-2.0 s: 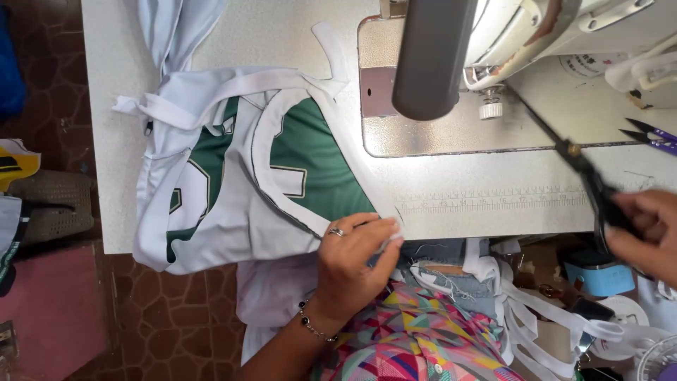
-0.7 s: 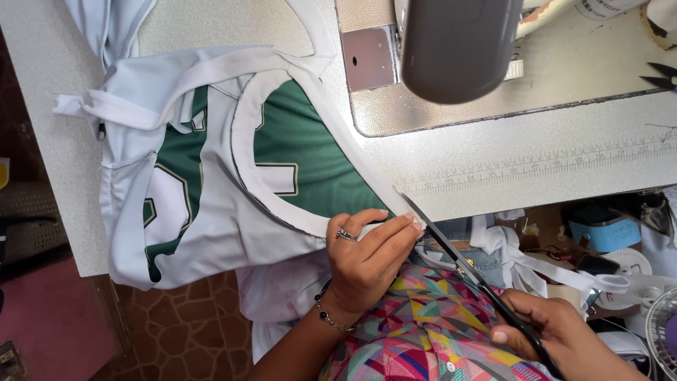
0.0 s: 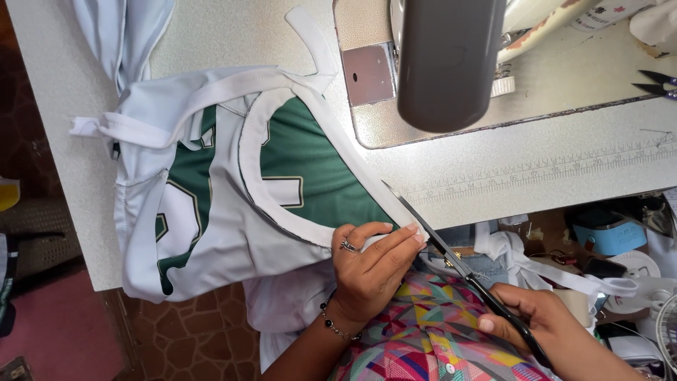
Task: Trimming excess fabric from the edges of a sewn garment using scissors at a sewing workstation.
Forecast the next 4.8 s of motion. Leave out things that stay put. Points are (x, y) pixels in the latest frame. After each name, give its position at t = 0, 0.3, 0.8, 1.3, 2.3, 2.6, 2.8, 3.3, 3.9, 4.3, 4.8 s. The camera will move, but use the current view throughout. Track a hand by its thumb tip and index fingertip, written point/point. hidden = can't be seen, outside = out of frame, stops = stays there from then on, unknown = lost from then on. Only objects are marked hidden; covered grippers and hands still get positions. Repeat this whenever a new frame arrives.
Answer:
large black tailor's scissors: (465, 275) (465, 271) (460, 273) (460, 271) (446, 257) (472, 257) (483, 279) (501, 272) (477, 280) (505, 302) (439, 270)
white and green jersey: (238, 185) (245, 185) (242, 185) (243, 186) (239, 187) (229, 188) (236, 199) (235, 213) (263, 226) (244, 217) (241, 221)
left hand: (417, 239)/(421, 238) (414, 242)/(419, 238) (412, 242)/(417, 238) (410, 243)/(413, 241) (382, 251)/(377, 248) (271, 223)/(280, 214) (337, 254)/(343, 246) (367, 204)/(380, 176) (334, 145)/(344, 143) (359, 180)/(352, 148) (354, 180)/(342, 142)
right hand: (476, 315)/(486, 330) (478, 300)/(458, 310) (461, 310)/(483, 324) (472, 310)/(494, 330) (446, 292)/(478, 318) (475, 289)/(506, 317) (505, 315)/(543, 326) (524, 305)/(546, 314) (493, 314)/(522, 327) (536, 330)/(552, 353) (447, 307)/(461, 328)

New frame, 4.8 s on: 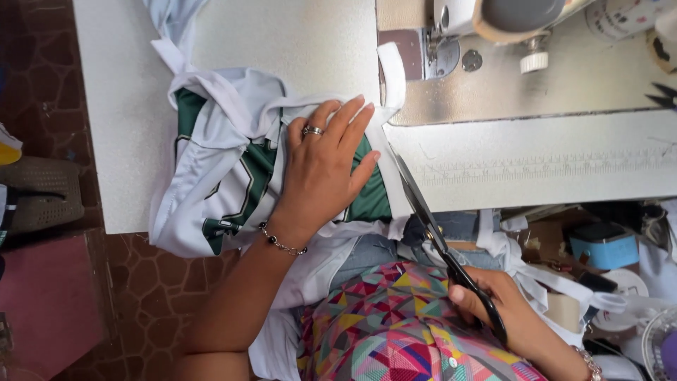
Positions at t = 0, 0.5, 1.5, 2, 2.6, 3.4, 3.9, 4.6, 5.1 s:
large black tailor's scissors: (444, 250) (432, 247) (439, 239) (449, 241) (446, 241) (428, 220) (434, 210) (467, 192) (578, 157)
white and green jersey: (262, 175) (262, 173) (293, 183) (291, 190) (297, 186) (259, 174) (256, 174) (258, 179) (281, 218)
left hand: (375, 149)/(370, 109) (373, 150)/(367, 111) (313, 122)/(322, 93) (363, 130)/(364, 118) (365, 115)/(366, 116) (369, 148)/(362, 116) (369, 150)/(358, 121) (379, 155)/(361, 126) (405, 304)/(440, 303)
right hand: (449, 284)/(460, 308) (430, 286)/(462, 308) (438, 283)/(468, 309) (440, 285)/(465, 308) (439, 286)/(468, 308) (436, 261)/(471, 285) (446, 257)/(480, 281) (476, 236)/(528, 250) (564, 198)/(591, 229)

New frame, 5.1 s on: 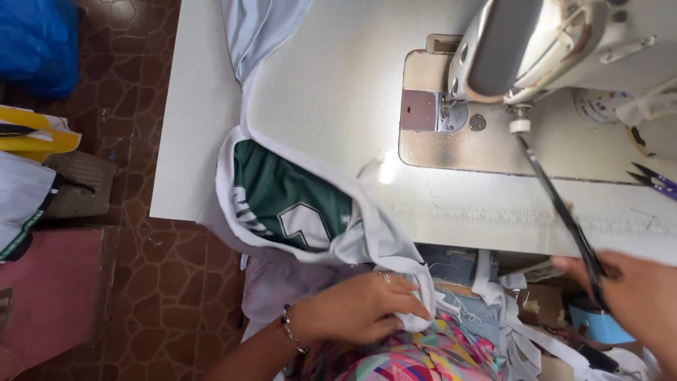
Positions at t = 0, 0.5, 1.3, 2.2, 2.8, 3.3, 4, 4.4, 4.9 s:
large black tailor's scissors: (563, 214) (570, 186) (570, 186) (562, 166) (511, 263) (451, 274) (448, 273) (443, 262) (440, 248)
white and green jersey: (301, 222) (306, 241) (271, 296) (305, 177) (317, 177) (307, 179) stops
left hand: (398, 317)/(429, 320) (355, 215)/(338, 208) (156, 279)/(145, 259) (401, 190)/(408, 181) (360, 202)/(355, 207) (405, 228)/(408, 228) stops
right hand: (553, 252)/(578, 286) (456, 260)/(446, 262) (376, 362)/(373, 371) (568, 215)/(586, 189) (508, 347)/(513, 331) (455, 341)/(475, 348) (439, 343)/(481, 347) (448, 323)/(472, 343) (440, 306)/(477, 325)

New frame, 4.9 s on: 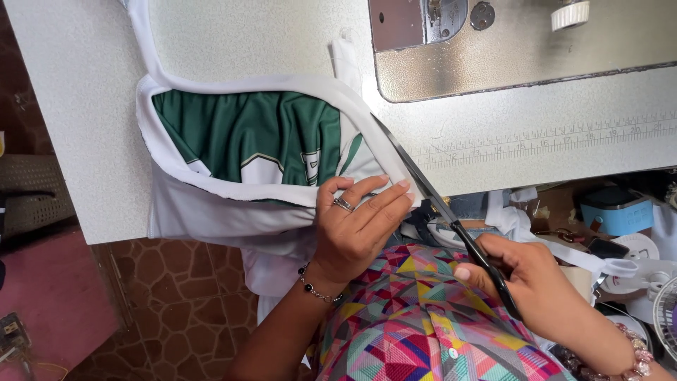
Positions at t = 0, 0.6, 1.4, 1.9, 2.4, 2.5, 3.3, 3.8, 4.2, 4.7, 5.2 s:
large black tailor's scissors: (457, 226) (460, 224) (454, 221) (456, 222) (459, 213) (457, 207) (467, 203) (467, 209) (461, 212) (466, 211) (469, 211)
white and green jersey: (264, 161) (259, 165) (253, 170) (252, 168) (248, 172) (246, 173) (242, 164) (246, 163) (247, 166) (245, 168) (245, 172)
left hand: (403, 198)/(409, 199) (415, 222)/(398, 200) (352, 115)/(358, 115) (365, 115)/(339, 61) (371, 147)/(340, 91) (371, 148)/(340, 92) (369, 146)/(331, 88) (351, 142)/(348, 126) (361, 143)/(360, 132) (341, 137)/(338, 129) (358, 145)/(359, 139)
right hand: (458, 266)/(503, 278) (464, 267)/(484, 288) (459, 270)/(488, 277) (462, 272)/(482, 273) (472, 254)/(496, 271) (466, 249)/(507, 258) (483, 242)/(521, 267) (480, 234)/(505, 272) (470, 250)/(506, 266) (480, 250)/(518, 271) (481, 252)/(524, 264)

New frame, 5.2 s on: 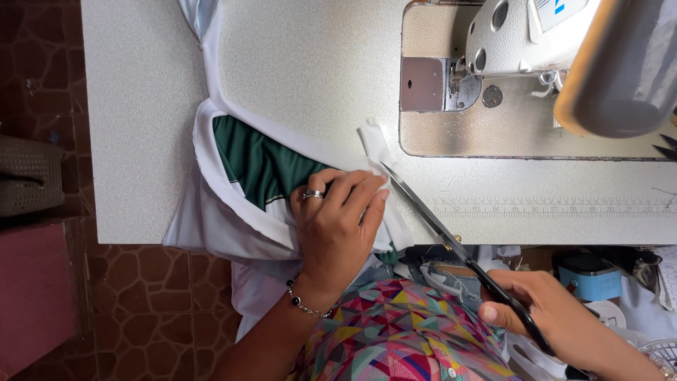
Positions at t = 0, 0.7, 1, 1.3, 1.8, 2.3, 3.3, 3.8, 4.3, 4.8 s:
large black tailor's scissors: (468, 258) (469, 223) (468, 225) (473, 219) (471, 216) (468, 211) (459, 175) (513, 288) (524, 211) (496, 239)
white and green jersey: (277, 196) (267, 200) (267, 193) (267, 195) (262, 197) (263, 197) (286, 231) (305, 252) (314, 240) (330, 302)
left hand: (381, 187)/(383, 182) (381, 196)/(378, 189) (377, 204)/(369, 181) (373, 201)/(368, 180) (373, 202)/(370, 178) (369, 202)/(363, 188) (252, 155)/(259, 159) (370, 260)/(381, 245) (315, 133)/(270, 125) (343, 213)/(342, 201)
right hand: (475, 298)/(512, 314) (476, 271)/(536, 269) (478, 266)/(528, 278) (490, 266)/(523, 284) (480, 265)/(533, 260) (481, 254)/(542, 240) (470, 217)/(522, 213) (524, 327)/(564, 333) (515, 252)/(548, 272) (497, 285)/(525, 299)

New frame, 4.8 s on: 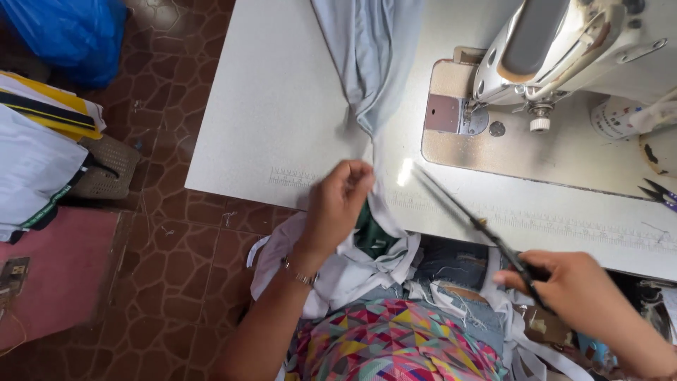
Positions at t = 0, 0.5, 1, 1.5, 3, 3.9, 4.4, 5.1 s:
large black tailor's scissors: (495, 239) (483, 288) (480, 305) (461, 299) (436, 267) (432, 263) (424, 258) (415, 246)
white and green jersey: (349, 252) (354, 234) (346, 216) (346, 212) (353, 201) (351, 210) (347, 213) (345, 215)
left hand: (372, 179)/(372, 174) (377, 184)/(374, 160) (393, 222)/(401, 226) (398, 228)/(407, 230) (395, 227)/(407, 226) (371, 156)/(365, 146) (363, 161)/(353, 139) (362, 163)/(353, 141)
right hand: (494, 278)/(520, 297) (491, 329)/(510, 341) (486, 331)/(491, 355) (461, 328)/(489, 350) (433, 289)/(466, 319) (442, 292)/(455, 313) (423, 282)/(446, 300) (414, 280)/(434, 300)

